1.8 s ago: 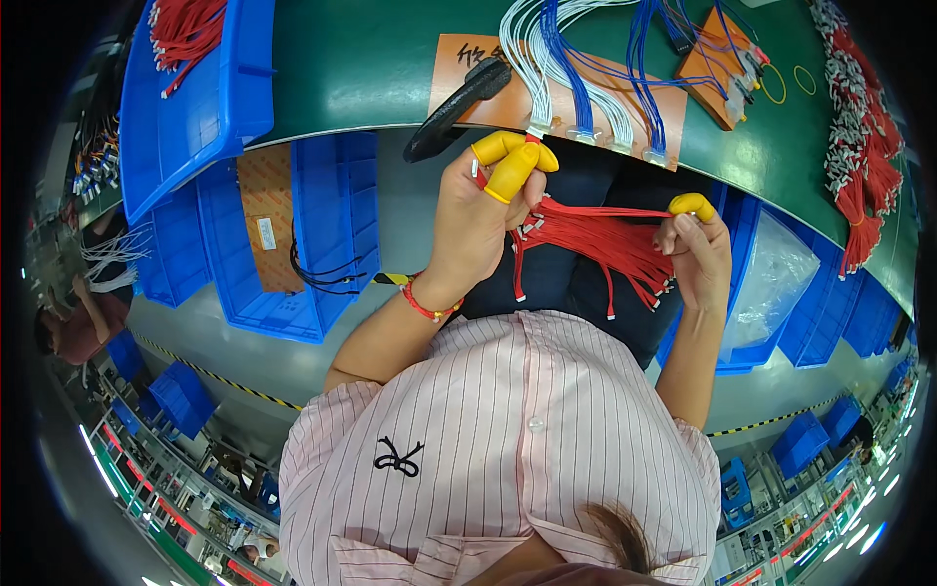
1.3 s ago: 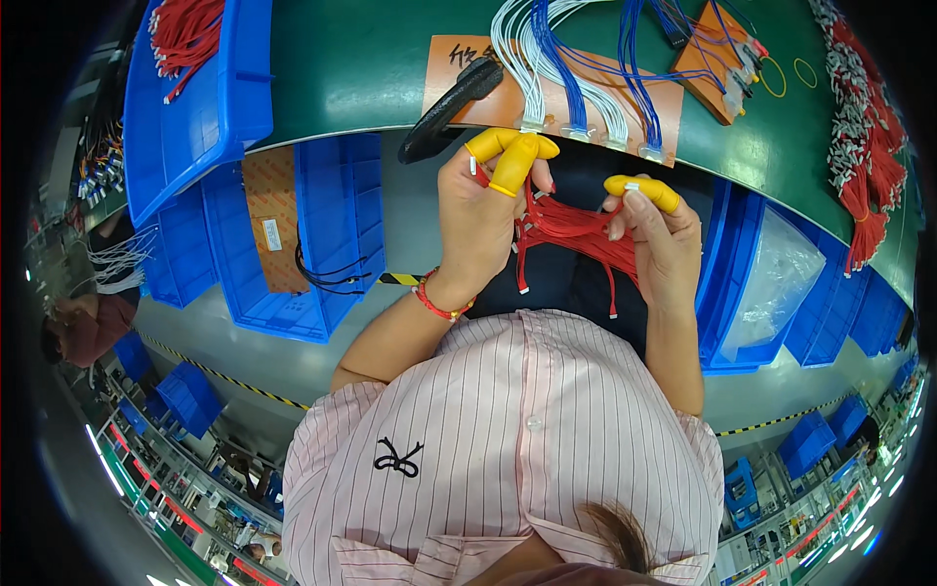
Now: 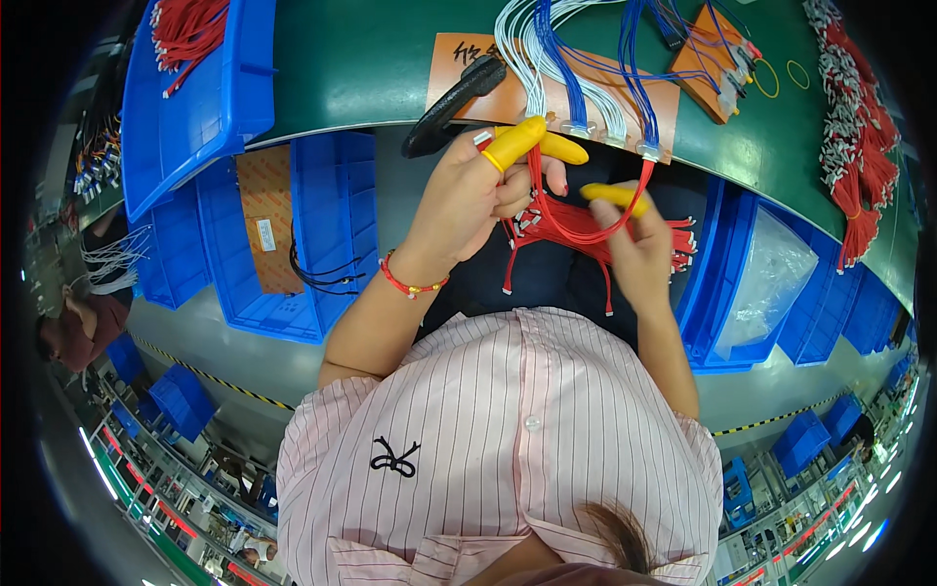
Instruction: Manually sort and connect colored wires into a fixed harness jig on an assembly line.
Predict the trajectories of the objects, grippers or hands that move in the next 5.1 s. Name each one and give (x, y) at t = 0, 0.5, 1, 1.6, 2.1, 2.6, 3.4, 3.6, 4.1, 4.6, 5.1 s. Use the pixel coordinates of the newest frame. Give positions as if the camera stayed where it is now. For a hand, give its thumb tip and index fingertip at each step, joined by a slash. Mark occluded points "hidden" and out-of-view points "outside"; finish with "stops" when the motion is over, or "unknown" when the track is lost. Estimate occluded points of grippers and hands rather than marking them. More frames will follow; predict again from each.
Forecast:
small bunch of red cables: (490, 154) (505, 202) (497, 206) (481, 161) (469, 151) (463, 173) (484, 185) (491, 227) (513, 200) (491, 190) (478, 165)
red cable with white connectors: hidden hidden (582, 212) (588, 223) (584, 229) (583, 224) (586, 241) (539, 331) hidden hidden hidden
red cable with white connectors: hidden hidden hidden hidden hidden hidden hidden (605, 219) (594, 218) (598, 213) (595, 197)
left hand: (524, 129)/(562, 155) (531, 150)/(557, 190) (545, 191)/(569, 187) (530, 143)/(551, 152) (504, 137)/(544, 139) (494, 162)/(534, 156) (508, 166)/(527, 221) (517, 215)/(530, 240) (549, 203)/(553, 180) (545, 189)/(553, 176) (528, 147)/(547, 150)
right hand: (598, 205)/(593, 191) (569, 212)/(574, 203) (575, 214)/(576, 198) (663, 217)/(654, 201) (654, 171)/(627, 164) (666, 164)/(629, 164) (565, 211)/(571, 201) (579, 203)/(582, 197) (577, 199)/(575, 190) (570, 204)/(570, 190) (651, 210)/(642, 199)

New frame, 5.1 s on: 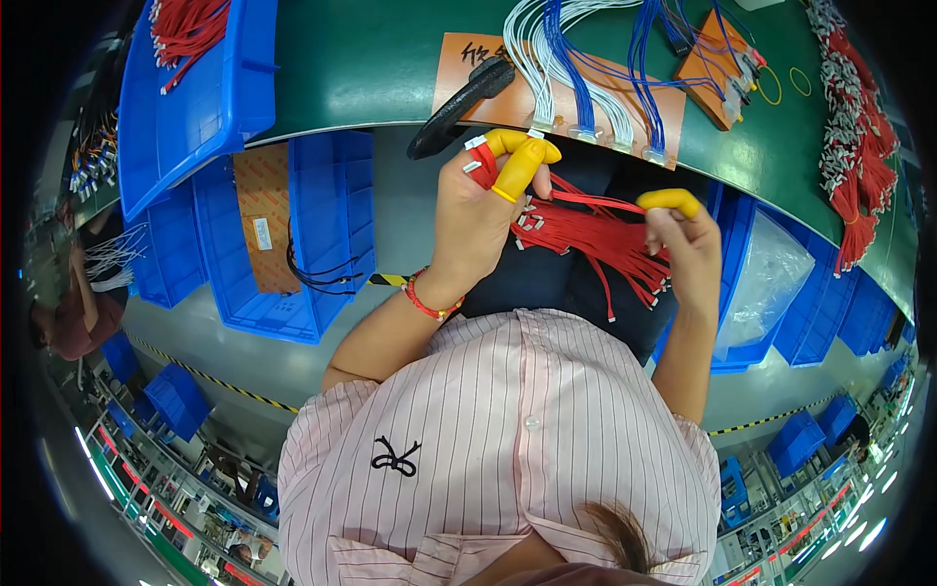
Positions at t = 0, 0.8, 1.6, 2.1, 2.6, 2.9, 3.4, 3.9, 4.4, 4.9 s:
small bunch of red cables: (482, 167) (474, 187) (479, 198) (494, 151) (469, 192) (459, 200) (492, 166) (490, 157) (468, 200) (468, 209)
red cable with white connectors: (597, 201) (589, 244) (588, 244) (589, 238) (559, 267) hidden hidden hidden hidden hidden
red cable with white connectors: hidden hidden hidden hidden (589, 202) (584, 200) (584, 205) (582, 232) (585, 239) (588, 247)
left hand: (533, 150)/(552, 153) (491, 145)/(540, 143) (500, 157)/(546, 160) (528, 137)/(566, 154) (489, 159)/(528, 191) (504, 193)/(523, 202) (530, 153)/(559, 166) (532, 142)/(558, 150) (482, 156)/(531, 151) (485, 162)/(533, 162)
right hand: (652, 213)/(644, 202) (653, 177)/(631, 173) (663, 172)/(643, 164) (660, 170)/(643, 158) (633, 208)/(609, 214) (574, 191)/(586, 179) (629, 216)/(628, 203) (651, 190)/(630, 181) (656, 173)/(632, 169) (667, 173)/(636, 169)

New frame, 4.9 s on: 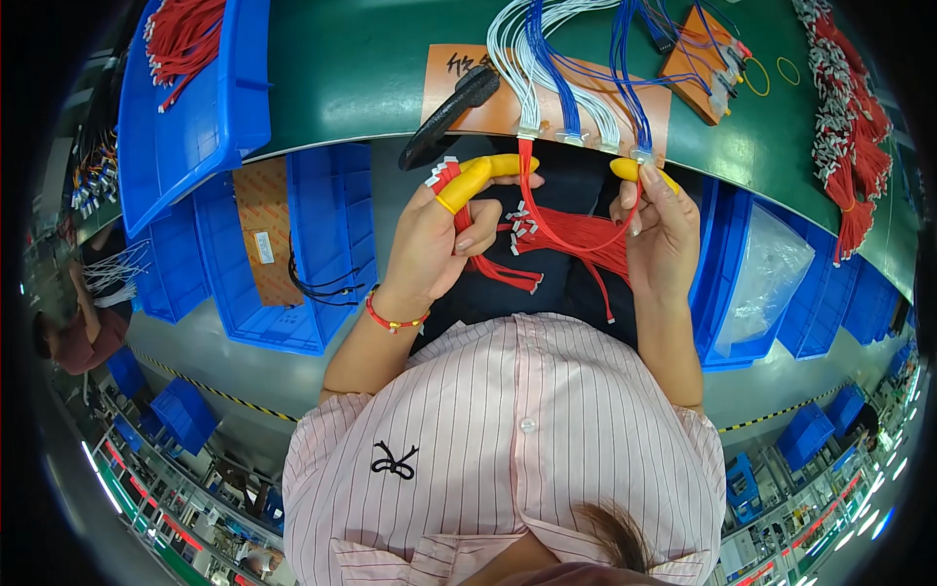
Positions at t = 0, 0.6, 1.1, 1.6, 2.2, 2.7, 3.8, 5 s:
small bunch of red cables: (461, 217) (489, 155) (439, 217) (503, 201) (476, 169) (477, 170) (477, 166) (373, 195)
red cable with white connectors: (581, 249) (575, 231) hidden hidden hidden hidden hidden hidden
red cable with white connectors: hidden hidden hidden (580, 217) (590, 235) (572, 233) (576, 233) hidden
left hand: (475, 170)/(523, 168) (521, 139)/(555, 163) (463, 209)/(492, 236) (535, 185)/(562, 187) (519, 150)/(542, 160) (519, 153)/(542, 159) (520, 149)/(545, 155) (400, 183)/(430, 196)
right hand: (657, 171)/(626, 169) (629, 173)/(599, 171) (564, 214)/(572, 205) (563, 211)/(568, 193) (662, 213)/(650, 194) (637, 183)/(615, 171) (648, 170)/(619, 165) (570, 225)/(573, 211)

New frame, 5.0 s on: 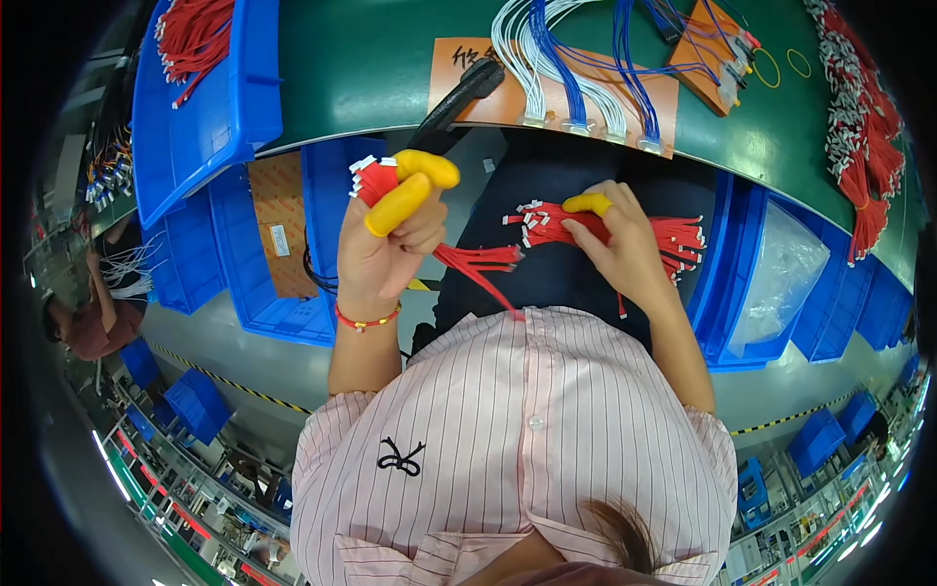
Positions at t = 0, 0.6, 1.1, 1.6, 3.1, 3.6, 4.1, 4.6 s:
small bunch of red cables: (381, 188) (510, 187) (488, 165) (487, 163) (460, 211) (494, 194) (492, 166) (493, 169)
red cable with white connectors: hidden (575, 201) (596, 208) (581, 232) (588, 244) (589, 248) (592, 243) (585, 235)
left hand: (407, 176)/(437, 188) (536, 179)/(568, 174) (524, 150)/(548, 157) (527, 146)/(548, 150) (472, 169)/(516, 172) (516, 152)/(558, 158) (518, 142)/(556, 148) (518, 138)/(554, 147)
right hand: (581, 219)/(584, 205) (584, 206)/(579, 197) (644, 218)/(634, 208) (651, 193)/(626, 179) (663, 165)/(630, 163) (662, 161)/(628, 157) (649, 174)/(622, 171) (650, 168)/(622, 163)

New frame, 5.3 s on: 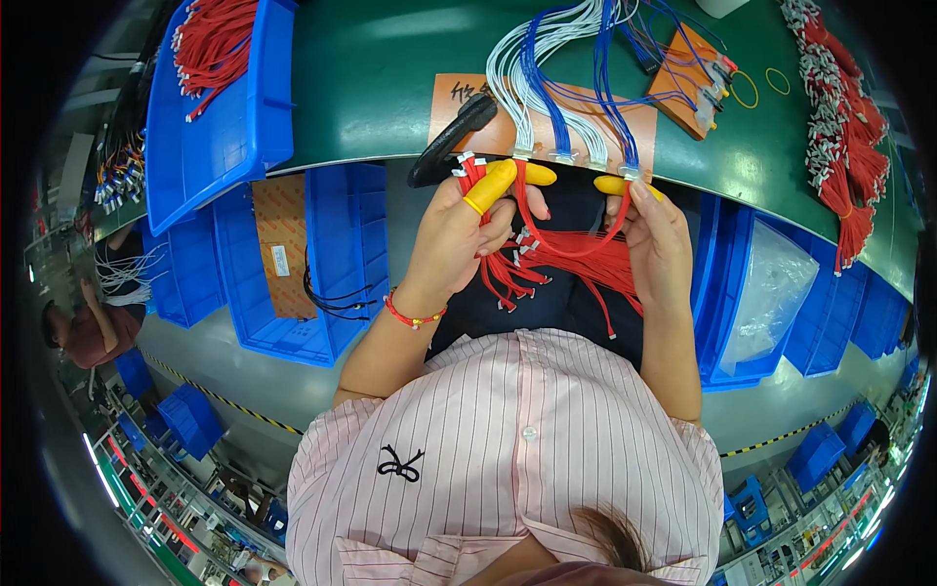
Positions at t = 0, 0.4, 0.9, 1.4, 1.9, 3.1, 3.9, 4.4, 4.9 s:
small bunch of red cables: (479, 202) (495, 196) (370, 205) (437, 220) (424, 220) (477, 187) (472, 181) (447, 203) (482, 177)
red cable with white connectors: (572, 255) (575, 256) (456, 272) hidden hidden hidden hidden hidden hidden
red cable with white connectors: hidden hidden hidden hidden (584, 258) (581, 222) (566, 251) (571, 264) (576, 256)
left hand: (501, 171)/(540, 179) (516, 162)/(550, 182) (383, 190)/(424, 208) (473, 211)/(496, 212) (464, 216)/(478, 207) (521, 173)/(543, 179) (517, 170)/(534, 171) (477, 183)/(515, 189) (513, 165)/(548, 174)
right hand: (641, 186)/(613, 186) (632, 193)/(602, 191) (566, 250)/(573, 238) (547, 277)/(557, 256) (555, 259)/(560, 253) (630, 232)/(622, 222) (640, 201)/(620, 191) (643, 188)/(619, 186) (642, 189)/(612, 189)

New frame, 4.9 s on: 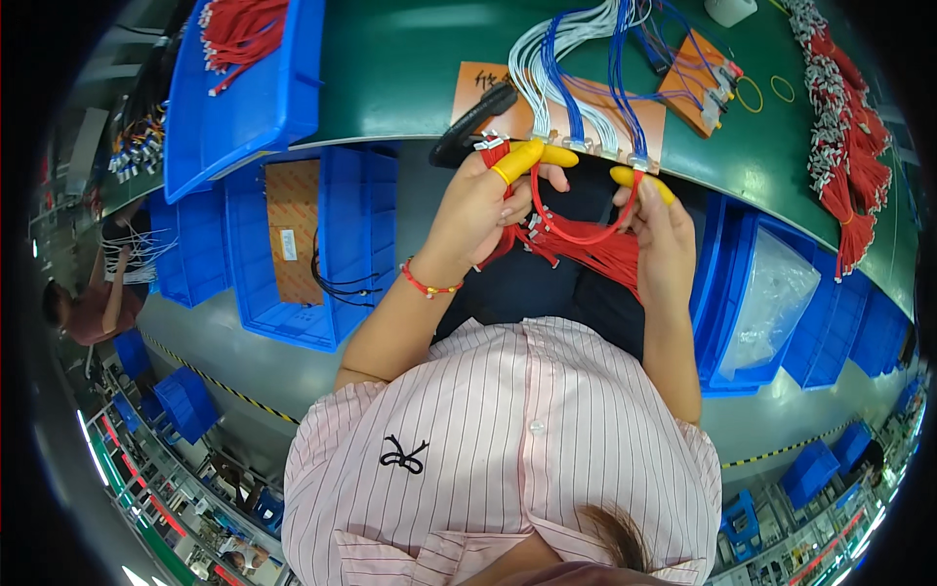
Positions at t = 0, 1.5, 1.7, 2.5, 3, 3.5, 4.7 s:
small bunch of red cables: (498, 161) (452, 248) (476, 243) (481, 186) (492, 176) (480, 158) (480, 183)
red cable with white connectors: hidden hidden hidden (580, 224) (576, 244) (578, 235) (587, 238)
left hand: (528, 151)/(561, 162) (458, 256)/(471, 229) (480, 248)/(488, 225) (519, 170)/(543, 180) (535, 154)/(551, 161) (521, 159)/(543, 169) (522, 171)/(542, 200)
right hand: (649, 182)/(621, 181) (563, 223)/(578, 208) (571, 213)/(580, 205) (611, 262)/(606, 239) (646, 213)/(626, 201) (637, 181)/(616, 180) (574, 189)/(571, 187)

